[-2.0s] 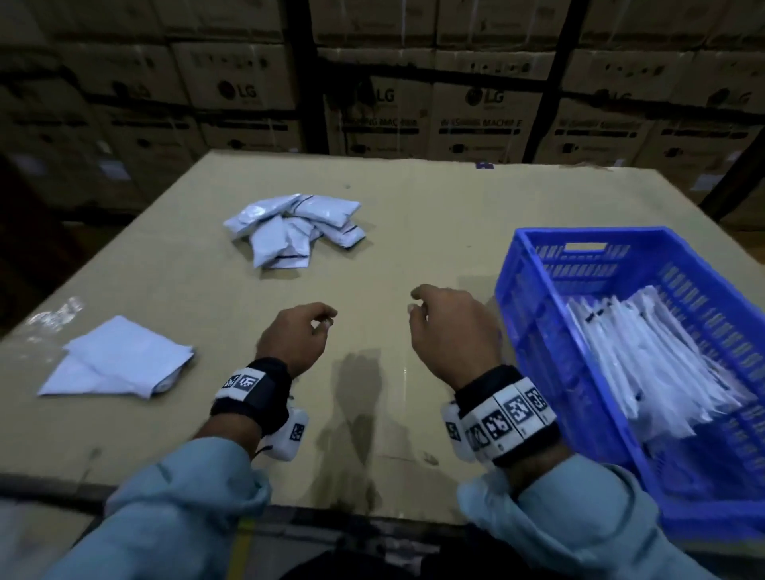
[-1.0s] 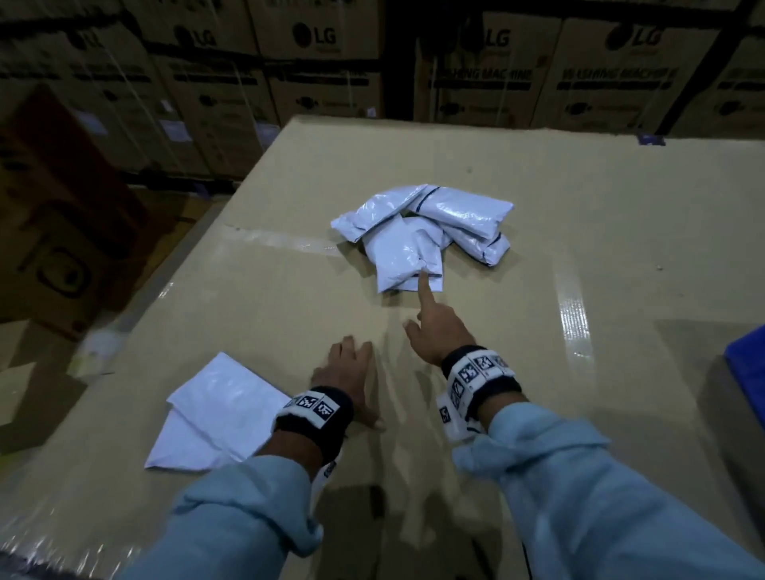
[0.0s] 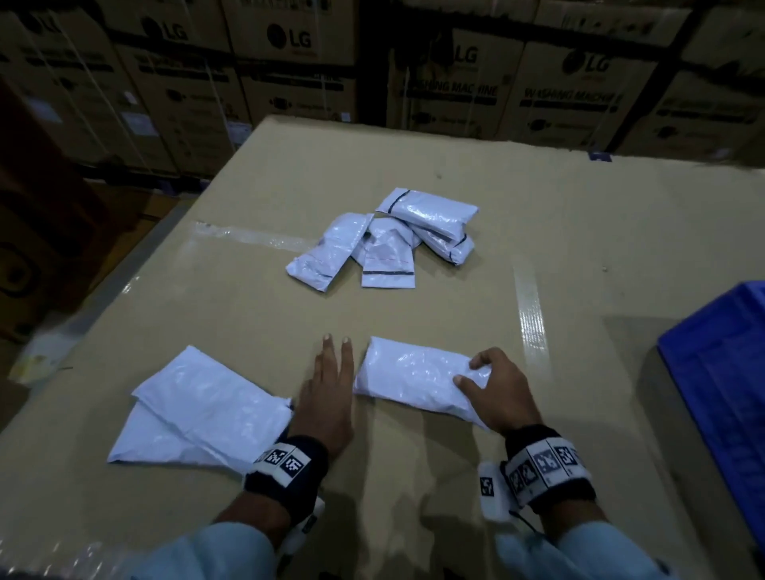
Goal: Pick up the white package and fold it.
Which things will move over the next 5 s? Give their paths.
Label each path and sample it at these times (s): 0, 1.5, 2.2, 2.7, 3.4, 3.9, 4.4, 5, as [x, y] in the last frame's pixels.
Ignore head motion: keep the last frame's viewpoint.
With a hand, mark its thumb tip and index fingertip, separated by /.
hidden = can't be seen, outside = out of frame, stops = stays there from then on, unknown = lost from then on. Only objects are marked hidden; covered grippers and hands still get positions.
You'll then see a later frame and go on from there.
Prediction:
white plastic package: [424, 378] [433, 488] stops
left hand: [346, 404]/[341, 339] [430, 467]/[428, 428] [427, 469]/[426, 426] [428, 469]/[425, 426] [428, 470]/[423, 426] [427, 470]/[422, 425] [436, 486]/[411, 421] [432, 476]/[415, 425]
right hand: [457, 379]/[473, 368] [443, 518]/[457, 466] stops

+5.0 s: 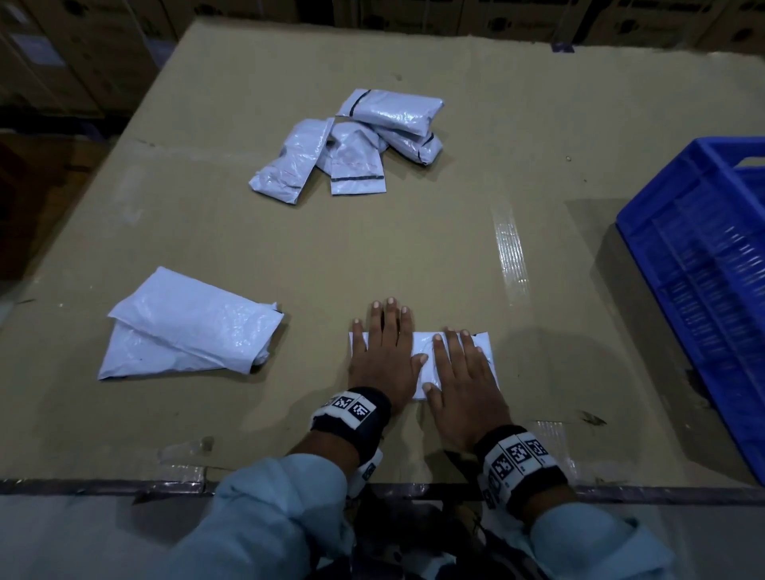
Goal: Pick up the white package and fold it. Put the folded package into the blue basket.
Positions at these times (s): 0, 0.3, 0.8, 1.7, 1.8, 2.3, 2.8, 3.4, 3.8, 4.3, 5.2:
white plastic package: [422, 364] [421, 364] [422, 364] [422, 364] [422, 364] [421, 367] [421, 366] [411, 365] [479, 313] outside outside
left hand: [421, 351]/[401, 314] [421, 354]/[402, 312] [417, 367]/[413, 329] [418, 359]/[403, 332] [412, 362]/[399, 337] [401, 372]/[381, 326] [396, 371]/[379, 345] [398, 369]/[365, 339] [466, 311]/[441, 271] outside outside
right hand: [432, 386]/[441, 340] [431, 383]/[440, 339] [430, 387]/[440, 339] [434, 381]/[445, 339] [436, 372]/[445, 339] [452, 386]/[466, 344] [454, 374]/[450, 341] [446, 381]/[458, 347] [524, 342]/[559, 344] outside outside

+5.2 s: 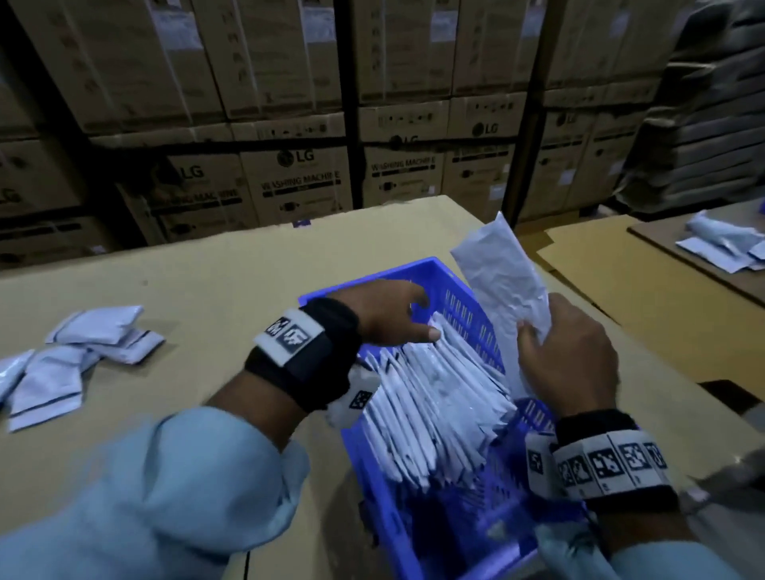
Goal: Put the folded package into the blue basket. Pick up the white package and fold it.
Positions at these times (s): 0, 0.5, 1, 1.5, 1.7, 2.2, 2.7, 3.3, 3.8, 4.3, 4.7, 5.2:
white plastic package: [506, 293] [486, 288] [448, 313] [455, 329] [457, 327] [451, 355] [440, 345] [438, 346] hidden hidden hidden hidden
left hand: [437, 328]/[428, 298] [472, 394]/[482, 354] [463, 390]/[467, 372] [451, 390]/[453, 379] [446, 389]/[447, 385] [435, 401]/[460, 372] [432, 413]/[444, 355] [434, 416]/[437, 349] [452, 333]/[447, 305] [244, 301]/[250, 276] [18, 371]/[38, 341] outside/[6, 516]
right hand: [529, 321]/[544, 331] [507, 320]/[510, 302] [494, 353]/[490, 338] [495, 368]/[488, 355] [494, 362]/[488, 347] [469, 384]/[458, 365] [447, 347]/[433, 362] [457, 352]/[454, 357] [461, 372]/[464, 371] [424, 341]/[430, 343] [236, 421]/[245, 410] [92, 490]/[96, 481]

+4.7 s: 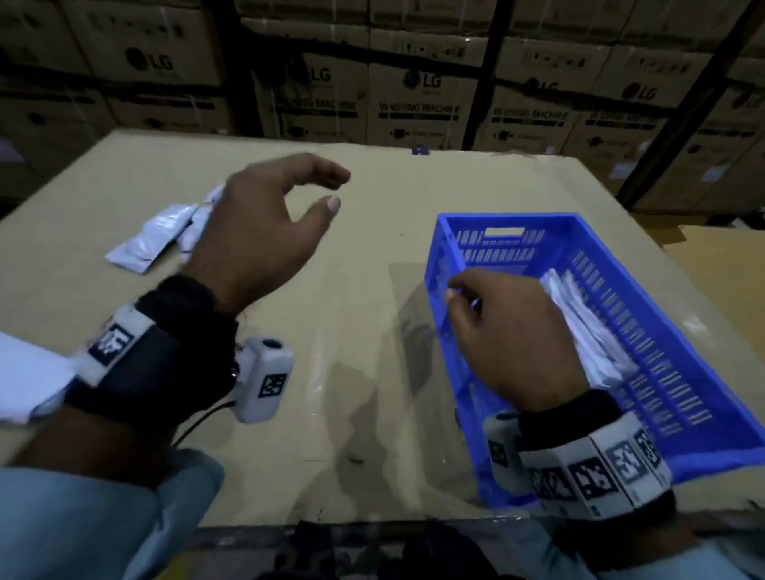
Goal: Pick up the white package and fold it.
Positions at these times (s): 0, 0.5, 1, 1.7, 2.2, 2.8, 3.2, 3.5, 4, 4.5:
white package with black stripe: [195, 232] [195, 232] [195, 232] [195, 232] [208, 319] [246, 381] stops
left hand: [335, 195]/[346, 176] [222, 332]/[224, 315] [148, 333]/[154, 314] [131, 337]/[138, 328] [143, 294]/[155, 290] [190, 386]/[211, 359] [203, 371]/[213, 339] [201, 376]/[219, 355] [200, 374]/[212, 351] [201, 370]/[208, 341]
right hand: [454, 291]/[451, 287] [302, 314]/[298, 310] [198, 279]/[201, 270] [165, 280]/[190, 269] [207, 339]/[211, 330] [283, 403]/[270, 392] [211, 394]/[232, 364] [217, 396]/[241, 366] [221, 394]/[252, 361] [230, 394]/[263, 362]

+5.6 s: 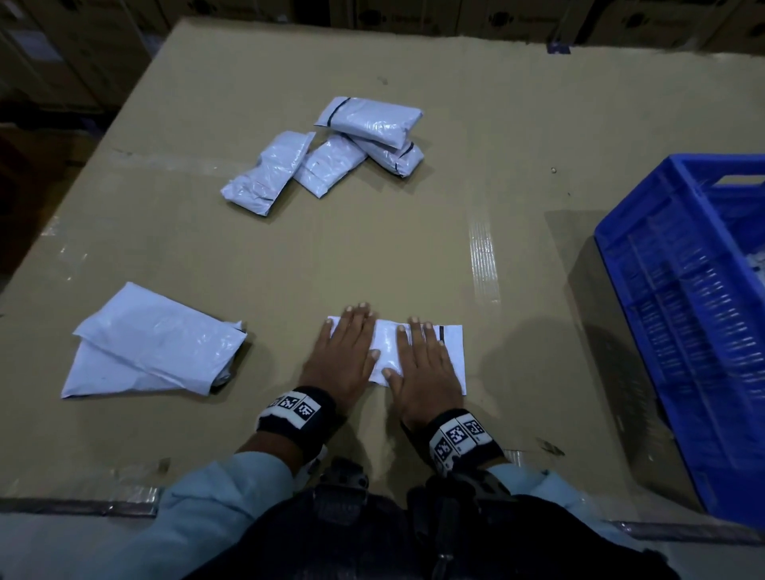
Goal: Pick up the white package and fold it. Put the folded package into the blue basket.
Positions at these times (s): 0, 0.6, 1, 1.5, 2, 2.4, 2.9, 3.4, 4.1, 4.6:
white package with black stripe: [396, 354] [382, 352] [393, 358] [489, 350] outside outside outside outside outside outside
left hand: [372, 353]/[366, 325] [360, 357]/[330, 315] [367, 360]/[351, 337] [476, 357]/[481, 304] outside outside outside outside outside outside
right hand: [388, 365]/[404, 327] [410, 360]/[440, 323] [409, 372]/[415, 313] [513, 375]/[534, 376] outside outside outside outside outside outside

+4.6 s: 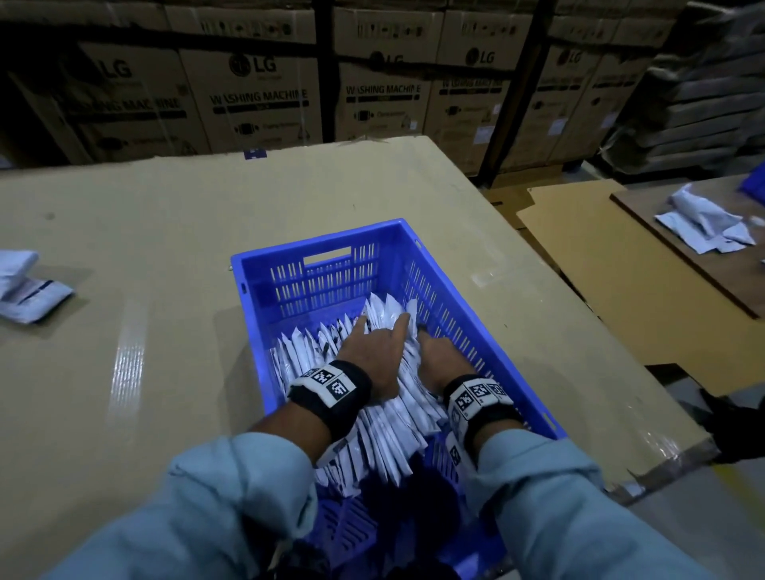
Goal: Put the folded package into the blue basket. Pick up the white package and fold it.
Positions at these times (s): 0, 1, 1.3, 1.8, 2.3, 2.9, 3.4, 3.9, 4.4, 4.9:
white package with black stripe: [13, 269] [13, 269] [13, 269] [13, 269] [13, 269] [13, 269] [7, 269] outside outside outside
left hand: [386, 378]/[405, 311] [354, 341]/[386, 284] [272, 318]/[276, 275] outside outside outside outside outside outside outside
right hand: [425, 356]/[419, 327] [423, 345]/[411, 327] [401, 326]/[400, 323] [47, 399]/[77, 373] outside outside outside outside outside outside

